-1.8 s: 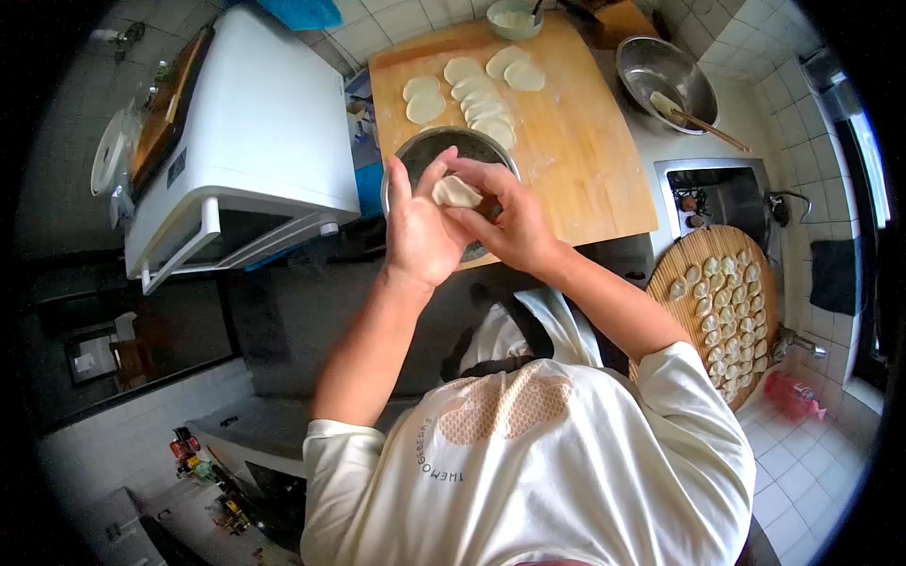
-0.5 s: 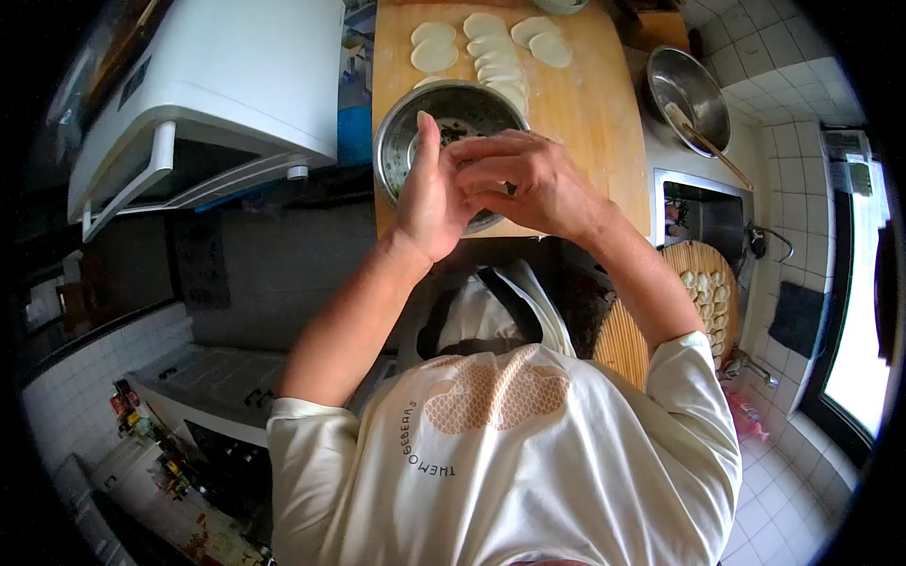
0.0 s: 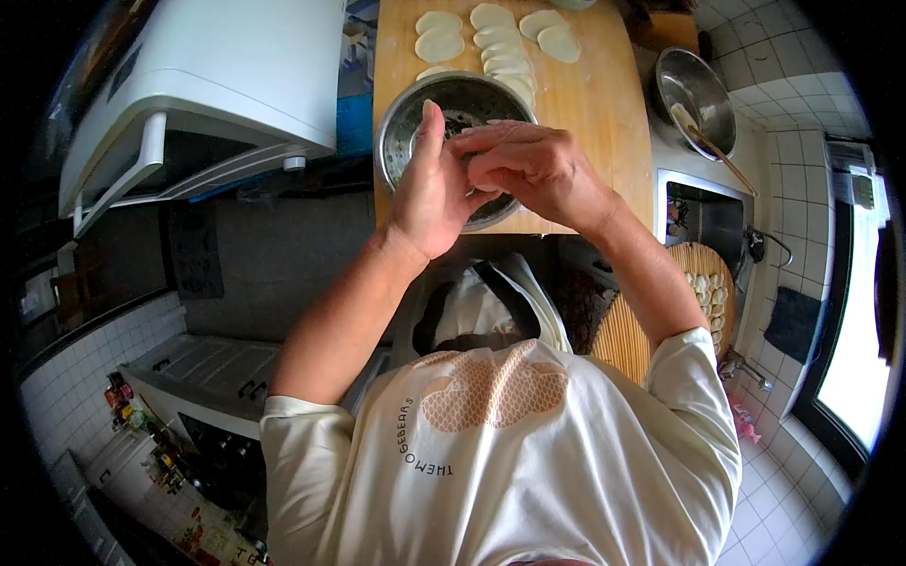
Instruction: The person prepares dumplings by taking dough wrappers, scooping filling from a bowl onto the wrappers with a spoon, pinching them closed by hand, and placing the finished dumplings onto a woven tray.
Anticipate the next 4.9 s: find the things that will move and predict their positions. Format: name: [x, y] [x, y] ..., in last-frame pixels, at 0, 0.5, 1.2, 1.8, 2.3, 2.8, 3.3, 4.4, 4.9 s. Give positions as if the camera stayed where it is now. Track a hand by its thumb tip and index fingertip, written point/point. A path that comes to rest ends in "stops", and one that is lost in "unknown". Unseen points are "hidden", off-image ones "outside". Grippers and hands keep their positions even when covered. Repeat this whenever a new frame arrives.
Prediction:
pleated dumpling: hidden [502, 173] [524, 198] [628, 259] [663, 345] [678, 341] [681, 333] [653, 314] hidden
left hand: [422, 103]/[507, 132] [428, 106]/[521, 141] [470, 134]/[546, 166] [611, 183]/[630, 207] [647, 304]/[658, 286] [671, 355]/[685, 343] [674, 341]/[684, 336] [629, 300]/[635, 294] [581, 269]/[588, 261]
right hand: [484, 179]/[481, 169] [503, 195]/[495, 151] [529, 228]/[536, 186] [645, 262]/[640, 256] [666, 352]/[671, 348] [673, 353]/[685, 349] [674, 344]/[681, 340] [662, 314]/[659, 322] [578, 47]/[589, 38]

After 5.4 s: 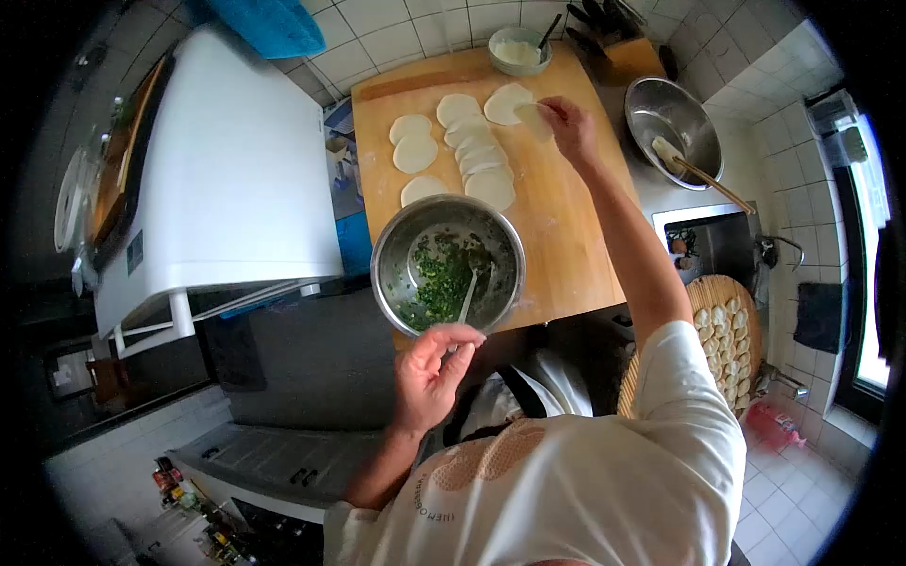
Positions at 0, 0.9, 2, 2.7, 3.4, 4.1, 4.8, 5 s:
dough wrapper made into a dumpling: [535, 120] [373, 329] [397, 330] [397, 332] [388, 333] [419, 288] [421, 277] [421, 280]
metal spoon: [469, 294] [466, 323] [425, 281] [499, 283] [482, 300] [451, 294] [456, 292] [459, 289]
left hand: [468, 349]/[473, 335] [340, 322]/[358, 299] [369, 321]/[382, 307] [370, 324]/[381, 310] [357, 330]/[366, 311] [360, 283]/[405, 257] [365, 271]/[412, 246] [364, 274]/[414, 248]
right hand: [541, 108]/[540, 105] [477, 311]/[470, 312] [459, 294]/[441, 287] [509, 281]/[505, 274] [509, 283]/[499, 290] [495, 321]/[480, 307] [509, 322]/[487, 312] [505, 318]/[487, 306]

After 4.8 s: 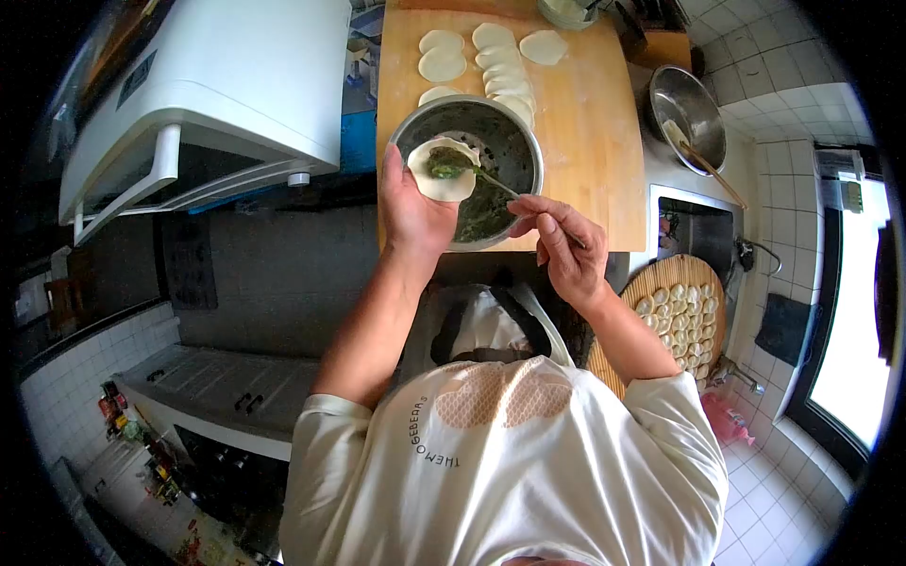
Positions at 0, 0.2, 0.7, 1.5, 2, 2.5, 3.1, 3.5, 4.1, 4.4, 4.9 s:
dough wrapper made into a dumpling: [443, 168] [443, 170] [433, 173] [406, 190] [404, 194] [404, 195] [404, 196] [438, 185] stops
metal spoon: [491, 180] [491, 181] [511, 184] [504, 164] [511, 187] [508, 198] [520, 188] [486, 209] [482, 212] stops
left hand: [387, 148]/[443, 134] [386, 150]/[444, 136] [376, 156]/[433, 141] [347, 176]/[404, 159] [345, 181]/[401, 163] unknown
right hand: [546, 216]/[522, 204] [537, 215]/[518, 202] [542, 230]/[528, 212] [527, 188]/[519, 176] [528, 190]/[526, 184] [523, 195]/[530, 199] [568, 193]/[559, 201] [536, 256]/[522, 246] [532, 261]/[526, 248] [540, 252]/[517, 240] [531, 249]/[514, 239]

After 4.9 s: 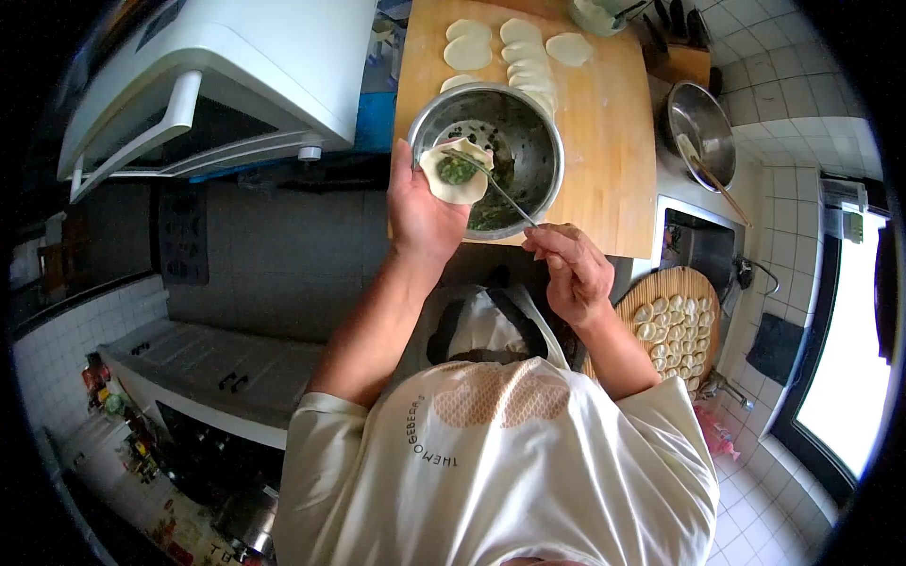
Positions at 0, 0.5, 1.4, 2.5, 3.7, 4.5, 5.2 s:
dough wrapper made into a dumpling: [456, 171] [450, 174] [464, 194] [474, 196] [483, 193] [512, 208] [525, 171]
metal spoon: [504, 195] [537, 168] hidden hidden hidden hidden [498, 222]
left hand: [401, 144]/[460, 134] [390, 149]/[455, 141] [398, 165]/[461, 159] [419, 160]/[479, 165] [498, 198]/[498, 173] [514, 209]/[518, 190] [517, 169]/[528, 165]
right hand: [554, 245]/[538, 233] [557, 210]/[553, 191] [502, 198]/[503, 178] [510, 198]/[507, 177] [512, 199]/[505, 178] [531, 238]/[502, 147] [536, 176]/[522, 115]

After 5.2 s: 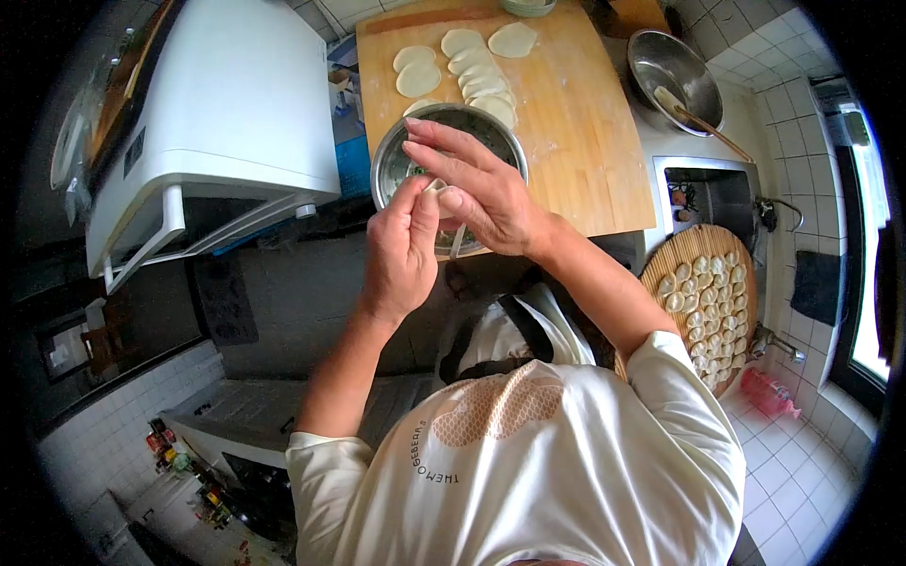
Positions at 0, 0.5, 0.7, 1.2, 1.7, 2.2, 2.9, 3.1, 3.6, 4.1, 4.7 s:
dough wrapper made into a dumpling: [437, 190] hidden hidden hidden [455, 176] [467, 200] [467, 203] [532, 233] [639, 291] [692, 325] [678, 323]
left hand: [427, 191]/[449, 180] [436, 149]/[451, 164] [447, 149]/[453, 165] [452, 166]/[467, 177] [390, 143]/[477, 162] [386, 156]/[454, 139] [395, 171]/[477, 167] [413, 165]/[495, 165] [537, 173]/[576, 193] [677, 260]/[676, 275] [633, 227]/[642, 241]
right hand: [444, 192]/[414, 142] [445, 151]/[407, 118] [452, 156]/[409, 139] [470, 174]/[429, 156] [455, 201]/[466, 115] [467, 217]/[461, 183] [469, 214]/[463, 190] [470, 219]/[462, 199] [562, 250]/[576, 213] [700, 328]/[698, 320] [686, 323]/[685, 324]

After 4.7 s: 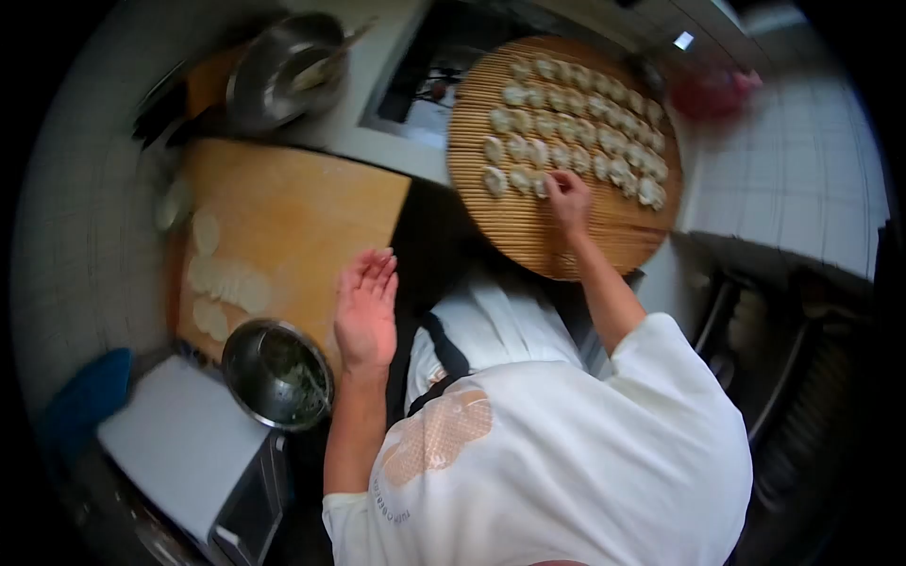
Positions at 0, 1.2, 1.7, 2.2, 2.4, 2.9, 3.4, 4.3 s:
round dough wrapper: [207, 231] [207, 231] [211, 229] [201, 241] [185, 270] [253, 435] [282, 430] [283, 430]
metal spoon: [310, 378] [310, 378] [310, 378] [310, 378] [310, 378] [310, 378] [281, 368] [300, 391]
left hand: [339, 271]/[370, 251] [218, 435]/[219, 369] [253, 437]/[248, 413] [260, 446]/[254, 425] [252, 429]/[250, 403] [245, 437]/[235, 426] [266, 443]/[265, 422] [268, 440]/[266, 422]
right hand: [547, 177]/[551, 175] [258, 412]/[223, 403] [202, 228]/[194, 218] [191, 238]/[190, 233] [166, 272]/[164, 264] [268, 366]/[259, 376] [272, 361]/[269, 362] [304, 383]/[301, 382]

